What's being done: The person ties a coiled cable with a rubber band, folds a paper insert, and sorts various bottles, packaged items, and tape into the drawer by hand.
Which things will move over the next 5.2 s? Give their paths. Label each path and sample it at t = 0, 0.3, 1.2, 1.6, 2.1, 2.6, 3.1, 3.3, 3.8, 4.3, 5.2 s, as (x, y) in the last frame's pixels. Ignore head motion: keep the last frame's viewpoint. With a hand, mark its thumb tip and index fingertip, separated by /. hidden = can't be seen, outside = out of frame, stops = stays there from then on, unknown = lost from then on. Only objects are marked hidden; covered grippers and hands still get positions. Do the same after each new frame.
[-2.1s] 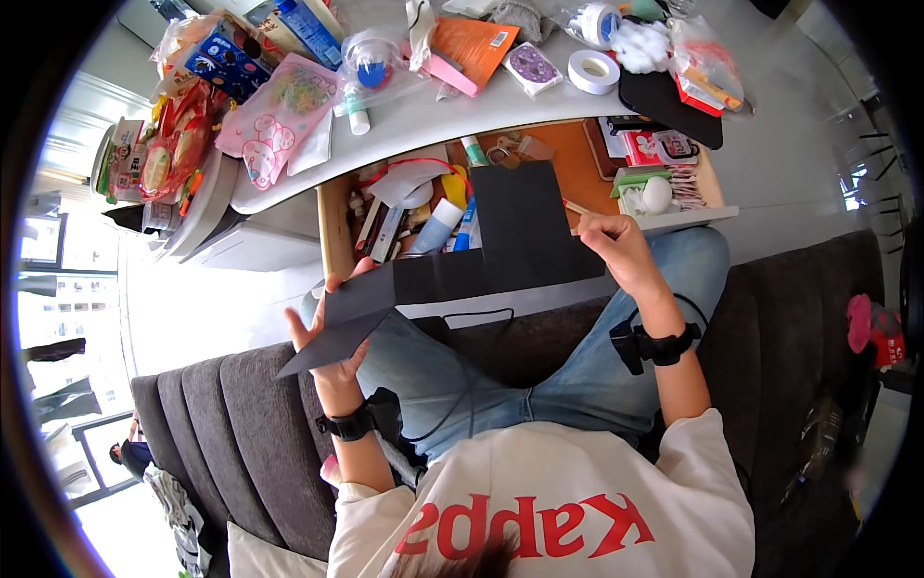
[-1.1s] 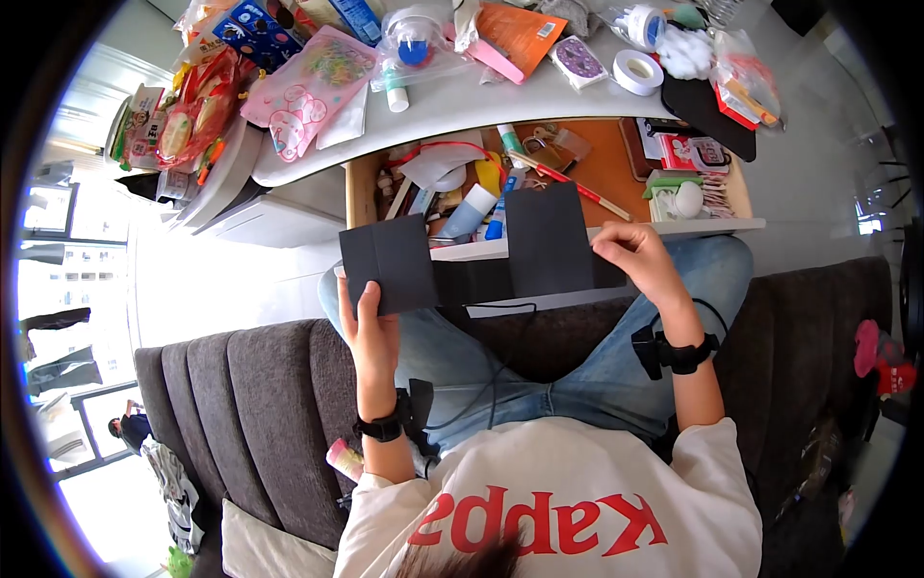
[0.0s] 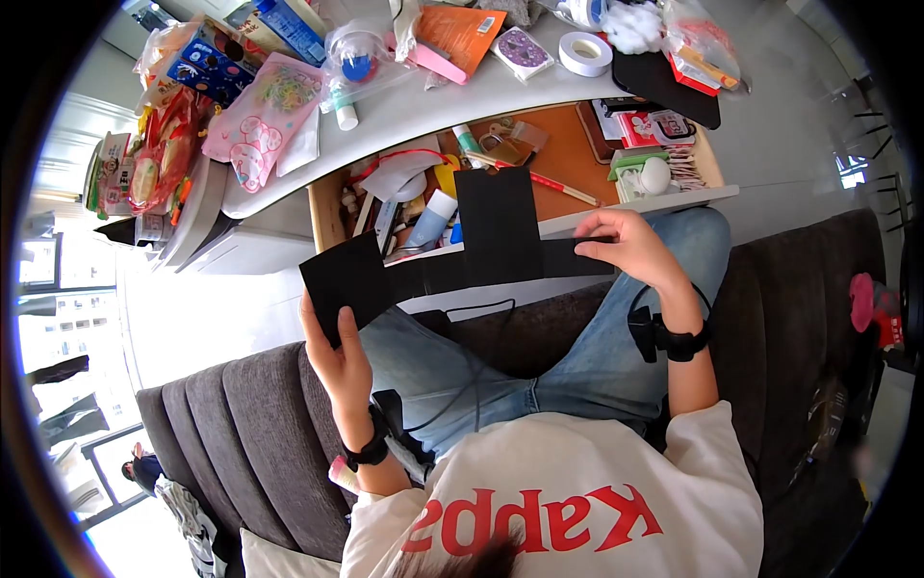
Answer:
black folded paper insert: (462, 260) (466, 255) (493, 241) (480, 235) (492, 232) (496, 240) (514, 219) (511, 223) (520, 249) (578, 250) (561, 238)
left hand: (342, 309)/(310, 282) (345, 302)/(316, 281) (399, 300)/(374, 269) (477, 303)/(445, 245) (441, 274)/(411, 237) (426, 278)/(437, 248) (499, 307)/(410, 238) (411, 278)/(390, 254) (423, 277)/(425, 262) (486, 299)/(459, 241) (470, 269)/(452, 237)
right hand: (584, 253)/(577, 236) (604, 232)/(604, 233) (536, 269)/(556, 186) (493, 293)/(496, 225) (517, 266)/(521, 208) (548, 240)/(530, 205) (552, 245)/(558, 205) (574, 238)/(572, 198) (515, 259)/(501, 235) (503, 299)/(487, 254) (509, 282)/(497, 279)

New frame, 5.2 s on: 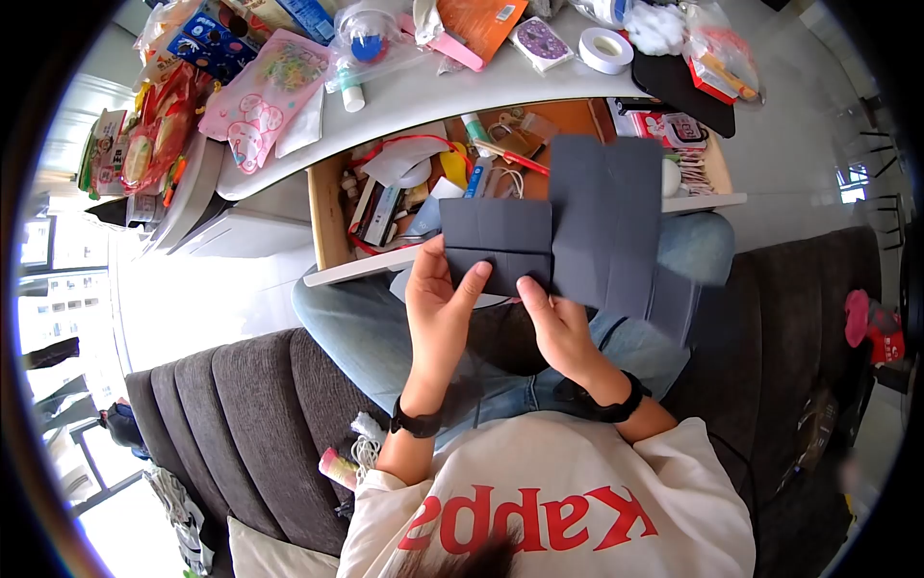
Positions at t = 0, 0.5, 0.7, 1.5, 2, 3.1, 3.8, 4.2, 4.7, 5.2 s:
black folded paper insert: (577, 238) (564, 210) (564, 206) (548, 207) (529, 235) (512, 223) (510, 228) (504, 226) (537, 273) (665, 197)
left hand: (481, 265)/(463, 230) (476, 261)/(462, 243) (478, 264)/(463, 244) (487, 272)/(476, 235) (469, 282)/(485, 241) (506, 264)/(505, 240) (515, 268)/(499, 243) (510, 262)/(476, 223) (522, 319)/(506, 320) (471, 264)/(478, 250)
right hand: (522, 281)/(508, 277) (548, 263)/(539, 271) (547, 255)/(542, 259) (565, 263)/(555, 219) (516, 288)/(513, 253) (525, 273)/(559, 208) (557, 254)/(563, 220) (542, 276)/(538, 247) (544, 309)/(537, 300) (657, 225)/(657, 217)

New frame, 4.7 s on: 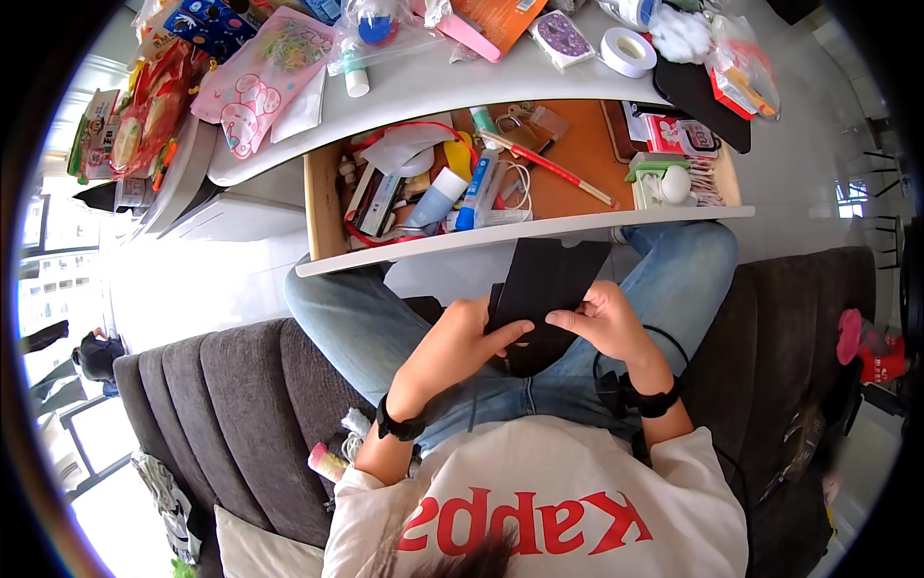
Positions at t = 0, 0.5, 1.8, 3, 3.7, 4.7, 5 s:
black folded paper insert: (546, 282) (681, 213) (549, 283) (585, 153) (593, 176) (602, 185) (597, 175)
red and wood stick in clear wrapper: (553, 169) (553, 169) (553, 169) (509, 200) (529, 180) (417, 177) (392, 182)
left hand: (528, 329)/(510, 328) (478, 269)/(486, 254) (525, 314)/(515, 292) (541, 209)/(559, 205) (517, 182)/(511, 177) (441, 151)/(435, 158) (406, 165)/(405, 175)
right hand: (551, 319)/(544, 309) (670, 239)/(671, 231) (548, 317)/(539, 291) (617, 158)/(609, 129) (620, 187)/(620, 145) (592, 182)/(567, 154) (599, 166)/(581, 139)

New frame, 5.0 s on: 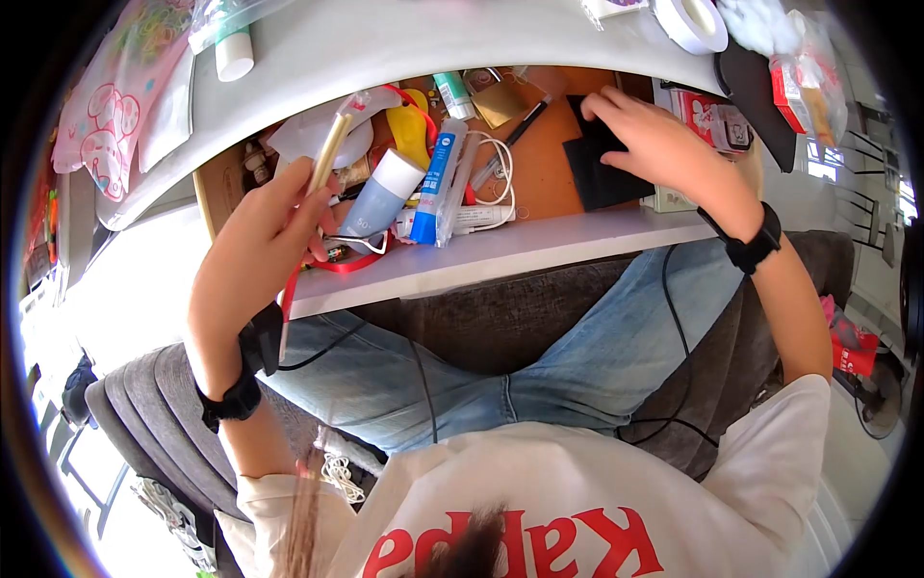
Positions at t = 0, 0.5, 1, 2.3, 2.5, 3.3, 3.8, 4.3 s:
red and wood stick in clear wrapper: (310, 210) (315, 223) (302, 231) (555, 149) (537, 159) (438, 125) (423, 130) (423, 130)
clear plastic bag of red and orange packages: (808, 90) (808, 90) (808, 90) (815, 82) (809, 83) (807, 75) (879, 157) (615, 208)
left hand: (327, 191)/(328, 198) (318, 211)/(327, 210) (297, 223)/(307, 218) (587, 191)/(585, 147) (580, 176)/(583, 131) (379, 207)/(373, 151) (332, 350)/(336, 307) (520, 305)/(507, 175)
right hand: (612, 155)/(594, 115) (607, 151)/(584, 110) (613, 175)/(596, 105) (832, 97)/(812, 81) (829, 102)/(806, 86) (824, 98)/(804, 83) (875, 221)/(868, 176) (671, 236)/(674, 158)

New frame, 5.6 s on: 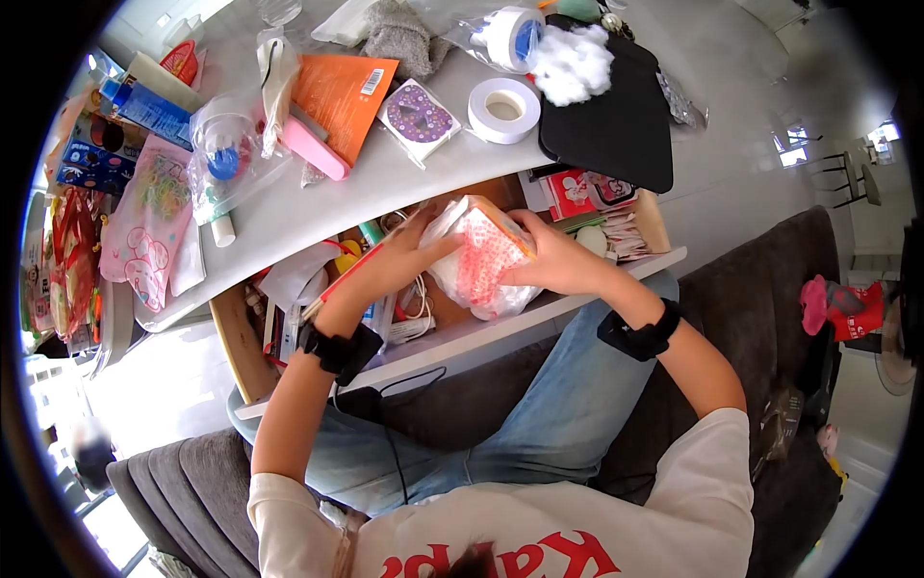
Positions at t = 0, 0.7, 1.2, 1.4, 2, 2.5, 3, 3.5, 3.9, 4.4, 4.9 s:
red and wood stick in clear wrapper: (354, 267) (354, 267) (354, 267) (354, 267) (340, 272) (327, 277) (328, 262) (328, 270) stops
clear plastic bag of red and orange packages: (484, 257) (490, 254) (485, 259) (486, 259) (480, 262) (484, 260) (484, 258) (483, 259) (476, 259) (454, 231) (469, 215)
blue and white tube: (371, 305) (371, 305) (371, 305) (371, 305) (371, 305) (341, 352) (343, 343) (343, 343) hidden hidden hidden
left hand: (462, 245)/(435, 202) (491, 251)/(496, 257) (488, 249)/(480, 244) (446, 221)/(457, 216) (421, 253)/(432, 228) (414, 297)/(424, 267) (393, 275)/(388, 237) (389, 250)/(391, 219) (458, 317)/(461, 309) (444, 256)/(450, 253) (458, 211)/(458, 209)
right hand: (503, 282)/(506, 220) (503, 277)/(512, 240) (516, 292)/(532, 262) (519, 293)/(527, 256) (518, 293)/(526, 263) (517, 294)/(526, 265) (516, 293)/(519, 261) (517, 293)/(521, 260) (506, 293)/(515, 263) (470, 253)/(485, 227) (494, 236)/(502, 193)

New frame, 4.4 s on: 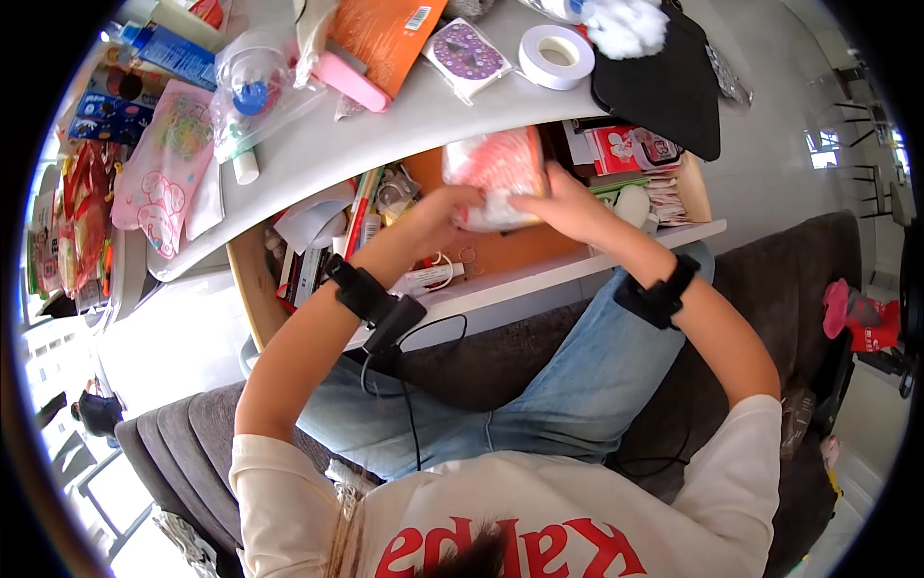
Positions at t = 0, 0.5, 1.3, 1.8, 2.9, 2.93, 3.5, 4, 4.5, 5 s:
black folded paper insert: hidden hidden hidden (545, 198) (532, 203) (535, 200) (593, 263) (581, 292) (582, 287) (530, 270)
clear plastic bag of red and orange packages: (495, 176) (511, 162) (510, 165) (512, 166) (488, 169) (489, 168) (527, 159) (527, 159) (530, 159) (535, 161)
left hand: (485, 201)/(490, 198) (500, 156)/(498, 157) (516, 158)/(489, 162) (491, 156)/(492, 163) (462, 153)/(468, 152) (463, 153)/(469, 151) (517, 148)/(515, 147) (505, 139)/(508, 138) (505, 146)/(501, 144) (508, 231)/(494, 190)
right hand: (511, 200)/(526, 177) (539, 184)/(548, 141) (578, 202)/(545, 157) (601, 178)/(576, 162) (555, 193)/(552, 192) (558, 192)/(555, 191) (639, 239)/(637, 224) (621, 270)/(618, 254) (635, 269)/(630, 249) (739, 129)/(729, 110)

